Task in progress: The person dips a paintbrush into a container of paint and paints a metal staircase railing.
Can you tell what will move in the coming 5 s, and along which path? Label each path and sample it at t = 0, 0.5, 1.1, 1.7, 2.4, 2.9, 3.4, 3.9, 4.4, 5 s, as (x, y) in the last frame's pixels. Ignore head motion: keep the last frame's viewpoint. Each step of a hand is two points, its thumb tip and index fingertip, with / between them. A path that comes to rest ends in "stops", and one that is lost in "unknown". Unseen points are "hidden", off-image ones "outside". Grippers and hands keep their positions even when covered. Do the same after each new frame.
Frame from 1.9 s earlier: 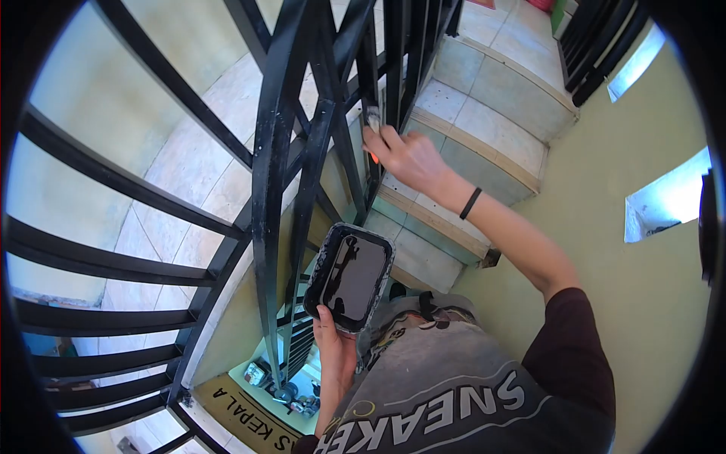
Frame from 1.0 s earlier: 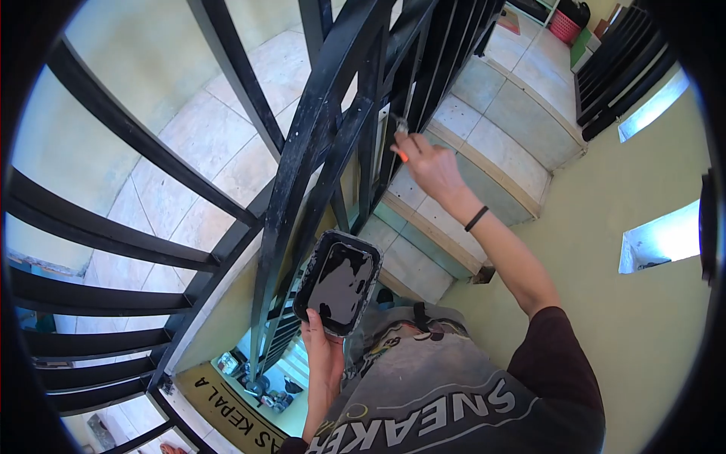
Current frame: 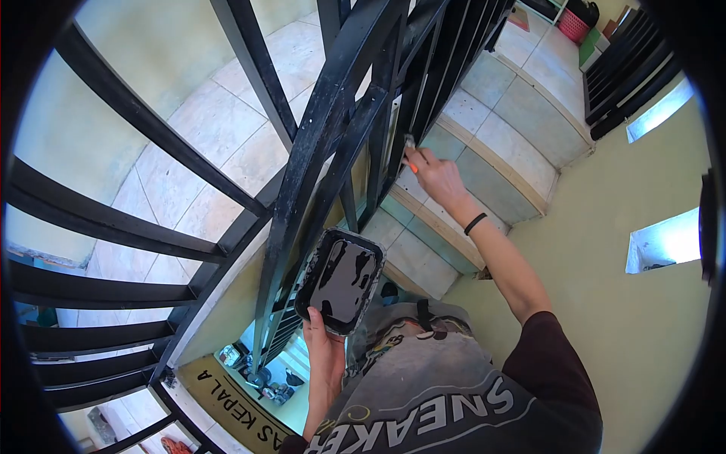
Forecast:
paintbrush with orange-tipped handle: (411, 150) (412, 162) (432, 117) (427, 106) (449, 90) (446, 78) (457, 107) (456, 75) (454, 77) (441, 120)
rectangular plastic container of black paint: (341, 280) (347, 275) (365, 268) (365, 271) (382, 269) (386, 266) (372, 259) (375, 253) (371, 259) (376, 261)
left hand: (309, 308)/(318, 293) (314, 302)/(322, 286) (331, 292)/(341, 275) (331, 295)/(339, 278) (352, 288)/(356, 274) (358, 282)/(363, 270) (352, 263)/(349, 254) (355, 252)/(349, 250) (349, 258)/(348, 256) (350, 265)/(350, 257)
right hand: (408, 163)/(410, 151) (410, 177)/(411, 165) (435, 143)/(431, 126) (437, 136)/(429, 118) (456, 123)/(457, 109) (453, 113)/(456, 101) (462, 141)/(464, 128) (460, 106)/(464, 98) (457, 109)/(462, 102) (453, 147)/(449, 128)

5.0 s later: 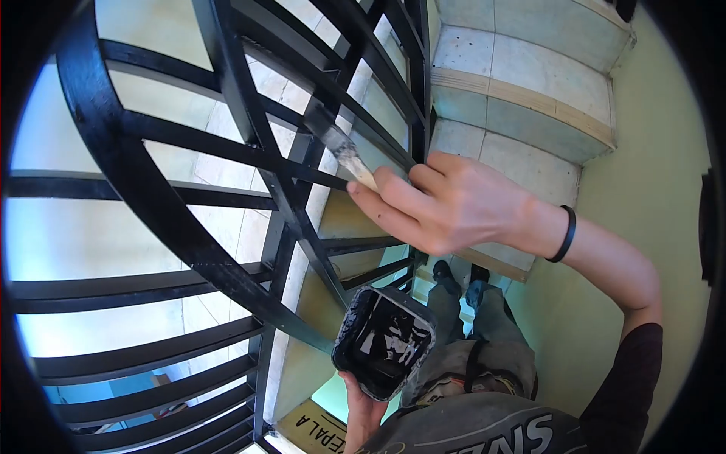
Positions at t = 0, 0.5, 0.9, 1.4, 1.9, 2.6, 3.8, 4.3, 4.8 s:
paintbrush with orange-tipped handle: (360, 170) (376, 189) (370, 196) (383, 197) (381, 182) (369, 190) (372, 191) (341, 198) (328, 201)
rectangular plastic container of black paint: (383, 342) (383, 346) (382, 348) (378, 348) (374, 342) (361, 330) (363, 329) (375, 334) (374, 345)
left hand: (338, 372)/(363, 335) (338, 379)/(361, 345) (342, 382)/(357, 352) (338, 379)/(355, 350) (327, 371)/(348, 341) (310, 352)/(339, 321) (315, 352)/(342, 323) (330, 362)/(354, 330) (330, 373)/(357, 339)
right hand: (404, 200)/(377, 179) (402, 219)/(377, 199) (383, 218)/(368, 201) (388, 213)/(382, 197) (380, 192)/(380, 177) (374, 201)/(372, 186) (385, 213)/(374, 193) (365, 228)/(337, 213) (354, 230)/(328, 211)

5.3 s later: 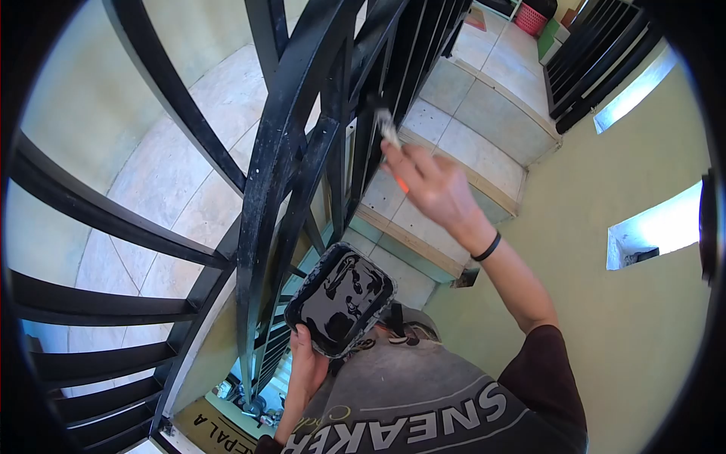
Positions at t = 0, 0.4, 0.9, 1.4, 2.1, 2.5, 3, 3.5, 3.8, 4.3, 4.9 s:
paintbrush with orange-tipped handle: (390, 136) (394, 142) (377, 190) (368, 182) (367, 201) (376, 186) (389, 159) (394, 206) (424, 193) (509, 214) (474, 219)
rectangular plastic container of black paint: (340, 300) (341, 300) (341, 301) (337, 303) (333, 310) (334, 310) (337, 305) (343, 298) (344, 280) (388, 262) (408, 255)
left hand: (298, 326)/(313, 302) (297, 324)/(312, 301) (297, 325)/(313, 304) (294, 327)/(309, 308) (289, 334)/(305, 314) (292, 332)/(308, 312) (299, 322)/(313, 306) (307, 310)/(320, 294) (313, 286)/(322, 279) (355, 267)/(357, 261) (376, 262)/(373, 256)
right hand: (392, 169)/(391, 146) (404, 167)/(395, 147) (381, 209)/(376, 194) (368, 206)/(368, 189) (363, 215)/(364, 201) (375, 205)/(376, 189) (385, 180)/(388, 162) (396, 212)/(397, 203) (446, 195)/(428, 194) (553, 211)/(525, 211) (491, 199)/(480, 215)

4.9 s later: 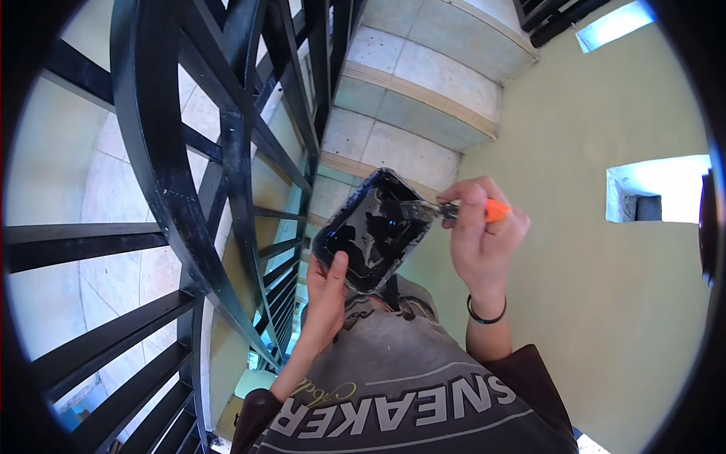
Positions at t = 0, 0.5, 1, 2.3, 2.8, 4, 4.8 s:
paintbrush with orange-tipped handle: (440, 210) (407, 201) (424, 230) (390, 216) (420, 210) (391, 211) (413, 215)
rectangular plastic container of black paint: (373, 232) (363, 223) (366, 227) (339, 219) (340, 211) (299, 262) (290, 262)
left hand: (337, 253)/(336, 238) (335, 247)/(331, 229) (328, 246)/(328, 231) (302, 241)/(303, 227) (302, 243)/(309, 229) (275, 306)/(286, 286) (266, 310)/(275, 282)
right hand: (461, 182)/(448, 201) (407, 180)/(418, 196) (433, 207)/(430, 219) (406, 203)/(403, 213) (446, 195)/(429, 199) (456, 174)/(408, 189) (461, 189)/(416, 195)

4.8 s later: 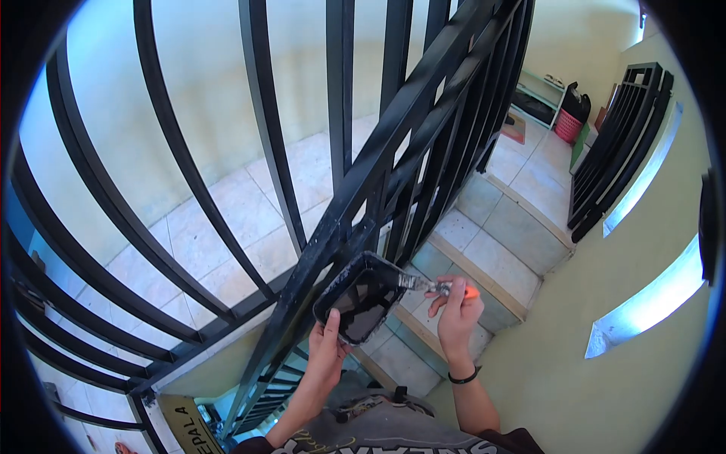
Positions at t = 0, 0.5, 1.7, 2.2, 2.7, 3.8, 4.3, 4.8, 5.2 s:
paintbrush with orange-tipped handle: (433, 287) (432, 276) (439, 287) (441, 269) (415, 249) (422, 221) (414, 227) (420, 215) (424, 219)
rectangular plastic container of black paint: (361, 297) (362, 289) (384, 307) (383, 303) (363, 319) (360, 332) (364, 333) (367, 333) (370, 325)
left hand: (333, 310)/(341, 308) (334, 302)/(343, 302) (357, 311)/(364, 311) (357, 307)/(362, 306) (344, 311)/(345, 314) (345, 320)/(339, 329) unknown
right hand: (456, 277)/(438, 281) (470, 263)/(446, 269) (462, 274)/(445, 282) (472, 256)/(451, 264) (437, 241)/(421, 249) (437, 216)/(424, 221) (429, 219)/(414, 228) (432, 209)/(414, 216) (439, 214)/(422, 222)

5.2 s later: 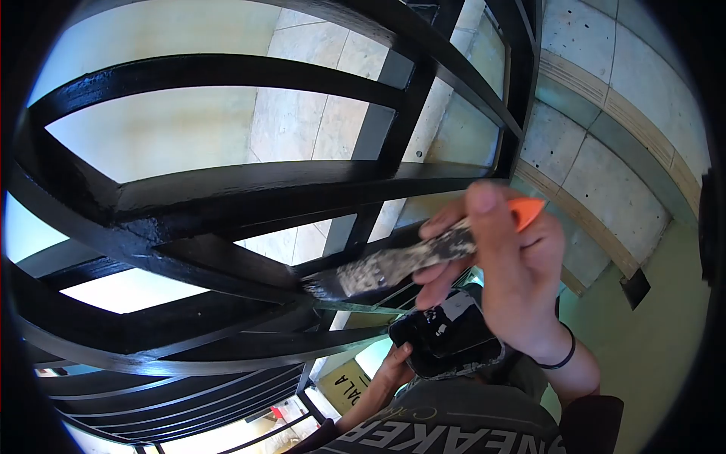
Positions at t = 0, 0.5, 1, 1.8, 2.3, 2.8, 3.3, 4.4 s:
paintbrush with orange-tipped handle: (414, 257) (416, 247) (486, 217) (449, 228) (506, 213) (502, 206) (506, 203) (494, 208)
rectangular plastic container of black paint: (449, 335) (447, 337) (441, 338) (440, 339) (440, 340) stops
left hand: (406, 345)/(427, 319) (407, 344)/(430, 318) (400, 347)/(421, 323) (398, 349)/(419, 326) (398, 350)/(418, 325) (397, 351)/(418, 327) (397, 350)/(418, 329) (394, 350)/(414, 332)
right hand: (490, 179)/(433, 233) (478, 188)/(438, 226) (512, 182)/(496, 207) (493, 183)/(464, 212) (518, 191)/(511, 207) (515, 180)/(505, 202) stops

